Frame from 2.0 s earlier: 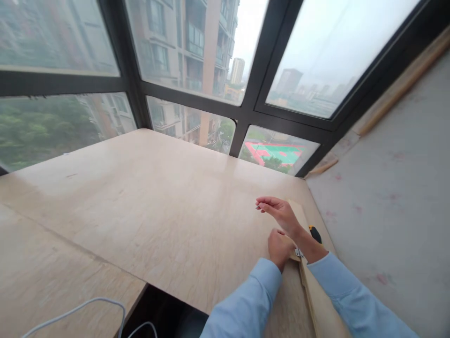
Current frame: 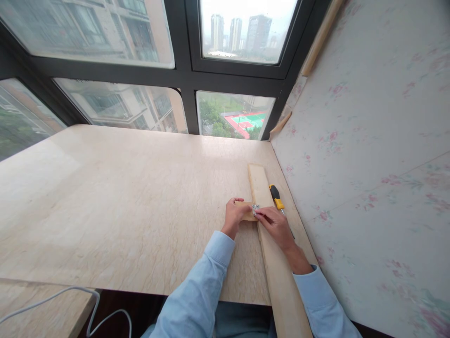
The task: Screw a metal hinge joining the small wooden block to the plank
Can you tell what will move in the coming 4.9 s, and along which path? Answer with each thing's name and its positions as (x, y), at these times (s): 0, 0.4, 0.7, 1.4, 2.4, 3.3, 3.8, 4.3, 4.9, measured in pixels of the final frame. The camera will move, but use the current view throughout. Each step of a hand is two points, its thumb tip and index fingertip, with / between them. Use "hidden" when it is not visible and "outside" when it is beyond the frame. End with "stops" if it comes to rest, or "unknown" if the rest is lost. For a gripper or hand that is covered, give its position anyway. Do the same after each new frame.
yellow and black screwdriver: (278, 201) (278, 201) (278, 201) (278, 201) (289, 198) stops
right hand: (258, 214)/(254, 213) (257, 215)/(256, 214) (257, 214)/(256, 214) (262, 213)/(260, 212) (291, 201)/(284, 203) (281, 203)/(281, 192) (280, 205)/(280, 193) (278, 205)/(280, 195) (277, 205)/(278, 196)

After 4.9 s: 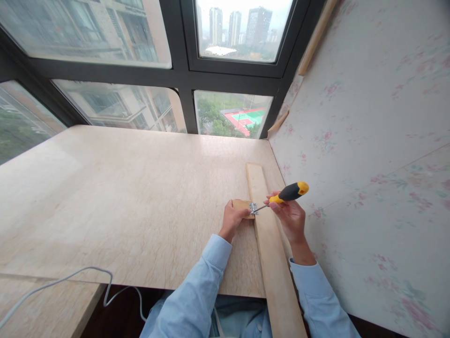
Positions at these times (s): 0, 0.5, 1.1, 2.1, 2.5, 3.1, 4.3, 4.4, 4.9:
right hand: (272, 203)/(273, 195) (263, 206)/(266, 196) (272, 202)/(279, 181) (269, 204)/(283, 177) (262, 201)/(284, 176) unknown

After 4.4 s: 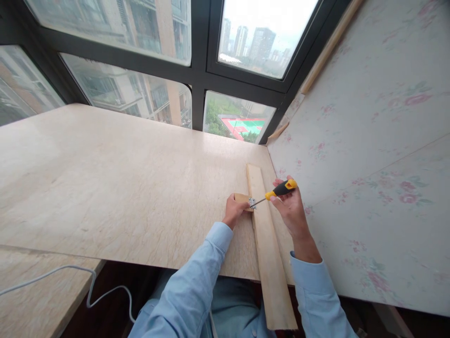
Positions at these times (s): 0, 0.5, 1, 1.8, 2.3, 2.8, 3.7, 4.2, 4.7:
yellow and black screwdriver: (275, 192) (275, 190) (276, 195) (278, 198) (280, 194) (277, 187) (278, 203) stops
right hand: (270, 195)/(285, 176) (269, 191)/(282, 179) (266, 191)/(277, 184) (273, 198)/(285, 178) (268, 189)/(283, 186) (268, 189)/(278, 181) (271, 196)/(275, 195) (271, 200)/(273, 196) (272, 204)/(276, 195)

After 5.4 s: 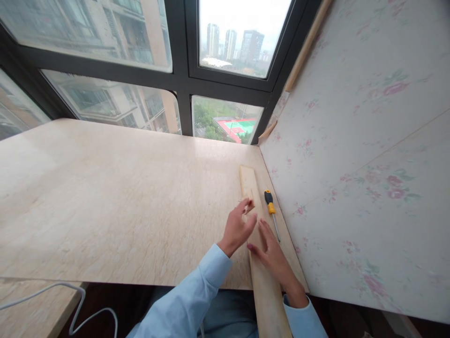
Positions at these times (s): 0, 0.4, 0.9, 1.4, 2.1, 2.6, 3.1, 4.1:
small wooden block: (249, 206) (255, 208) (255, 208) (249, 206) (239, 204) stops
long wooden plank: (259, 249) (259, 249) (263, 248) (265, 244) (265, 246) (265, 243) (265, 238) (260, 236)
left hand: (256, 216)/(252, 199) (257, 231)/(262, 227) (259, 255)/(256, 229) (261, 250)/(258, 222) (266, 247)/(264, 221) (252, 248)/(250, 226) (214, 230)/(215, 222) (169, 232)/(171, 236)
right hand: (249, 243)/(258, 220) (259, 234)/(267, 215) (255, 230)/(264, 213) unknown

